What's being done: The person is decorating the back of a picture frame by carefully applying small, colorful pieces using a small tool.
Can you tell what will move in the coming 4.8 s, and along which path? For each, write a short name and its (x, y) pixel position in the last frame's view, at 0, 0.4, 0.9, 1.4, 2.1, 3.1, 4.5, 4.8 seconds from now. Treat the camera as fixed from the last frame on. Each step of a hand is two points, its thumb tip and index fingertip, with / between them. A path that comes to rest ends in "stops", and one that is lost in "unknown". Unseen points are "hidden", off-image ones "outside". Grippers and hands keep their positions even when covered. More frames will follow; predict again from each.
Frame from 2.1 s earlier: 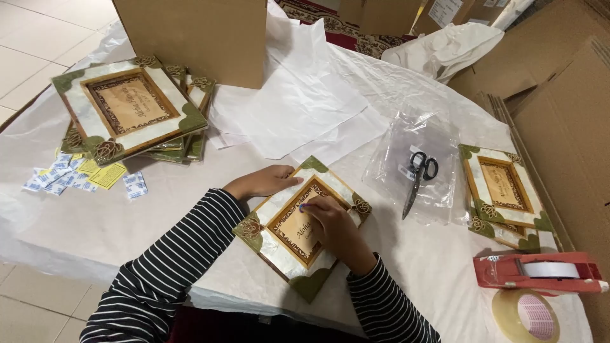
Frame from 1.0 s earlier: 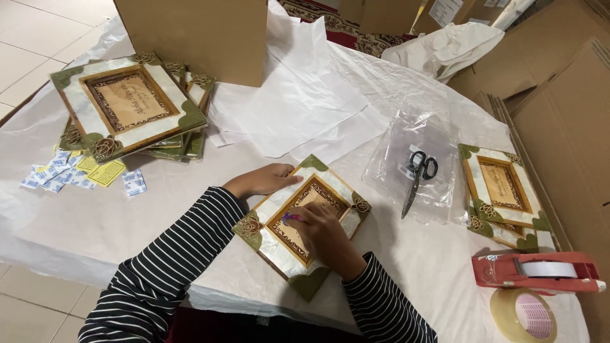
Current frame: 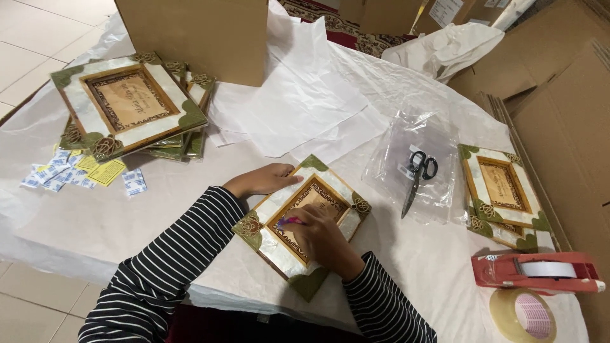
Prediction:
small pink and blue cloth: (287, 221) (287, 222) (287, 220) (287, 221) (296, 230) (313, 234) (321, 185) (321, 185)
right hand: (295, 230)/(285, 232) (294, 232)/(280, 231) (293, 232)/(279, 229) (287, 231)/(275, 227) (304, 237)/(292, 243) (319, 237)/(319, 239) (322, 191)/(316, 188) (323, 193)/(316, 190)

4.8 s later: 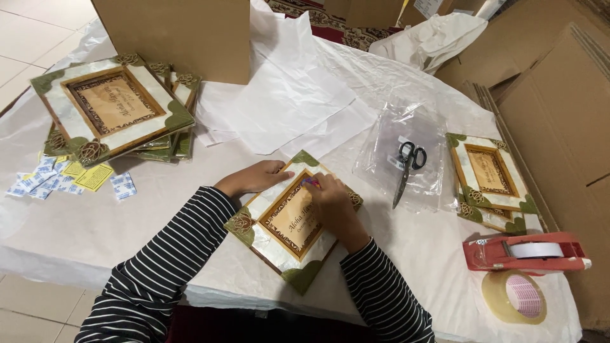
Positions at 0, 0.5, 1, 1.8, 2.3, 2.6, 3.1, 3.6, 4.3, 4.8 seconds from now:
small pink and blue cloth: (312, 182) (301, 195) (294, 202) (290, 208) (288, 209) (285, 214) (291, 225) (306, 203) (319, 192) (321, 192)
right hand: (314, 190)/(307, 187) (306, 204)/(298, 202) (303, 210)/(294, 210) (297, 219)/(288, 218) (288, 217)/(283, 215) (287, 223)/(280, 221) (295, 230)/(288, 237) (308, 217)/(302, 213) (316, 200)/(315, 201) (319, 204)/(318, 201)

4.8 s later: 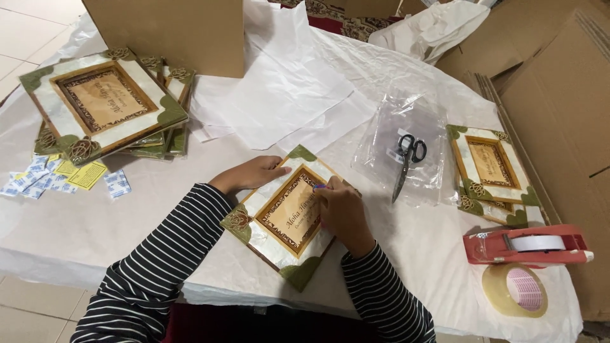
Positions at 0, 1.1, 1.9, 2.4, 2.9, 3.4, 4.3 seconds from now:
small pink and blue cloth: (320, 187) (304, 240) (326, 197) (301, 245) (326, 204) (301, 213) (293, 210)
right hand: (318, 198)/(317, 195) (297, 246)/(294, 239) (329, 201)/(327, 198) (291, 242)/(287, 240) (320, 195)/(322, 192) (295, 209)/(294, 208) (284, 204)/(287, 201)

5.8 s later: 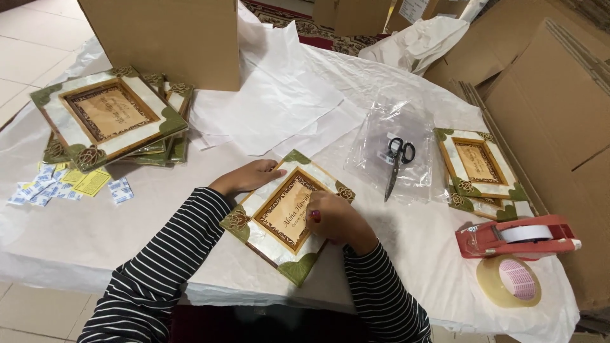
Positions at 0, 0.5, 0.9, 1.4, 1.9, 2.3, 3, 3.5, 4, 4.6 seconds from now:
small pink and blue cloth: (315, 216) (299, 237) (299, 234) (272, 222) (277, 202) (294, 183) (309, 186) (315, 180) (305, 182) (320, 194)
right hand: (310, 221)/(313, 220) (295, 247)/(300, 242) (295, 242)/(295, 239) (266, 221)/(262, 220) (280, 199)/(275, 201) (297, 184)/(294, 181) (312, 191)/(310, 191) (314, 180)/(309, 179) (302, 180)/(296, 175) (320, 193)/(316, 191)

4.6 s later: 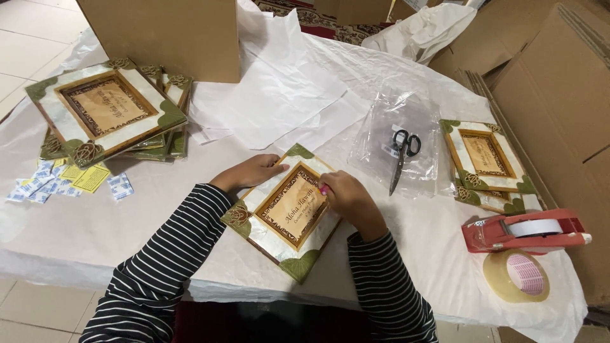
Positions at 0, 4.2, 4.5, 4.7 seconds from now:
right hand: (325, 188)/(320, 186) (321, 196)/(319, 186) (321, 197)/(318, 186) (315, 195)/(309, 184)

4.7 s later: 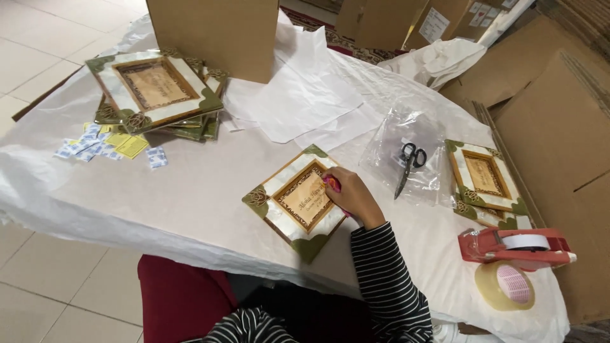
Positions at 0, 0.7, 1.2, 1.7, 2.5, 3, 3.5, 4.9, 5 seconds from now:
small pink and blue cloth: (332, 183) (321, 179) (297, 195) (320, 217) (305, 184) (305, 182) (289, 200) (317, 174) (320, 177)
left hand: outside/(409, 335) (289, 163)/(287, 157) (297, 175)/(295, 161) (298, 175)/(295, 160) (298, 176)/(297, 160) (298, 175)/(295, 162) stops
right hand: (327, 189)/(322, 179) (315, 183)/(312, 179) (288, 195)/(285, 196) (317, 227)/(311, 223) (311, 185)/(302, 184) (307, 183)/(306, 184) (292, 203)/(289, 205) (323, 178)/(317, 180) (326, 181)/(322, 185)

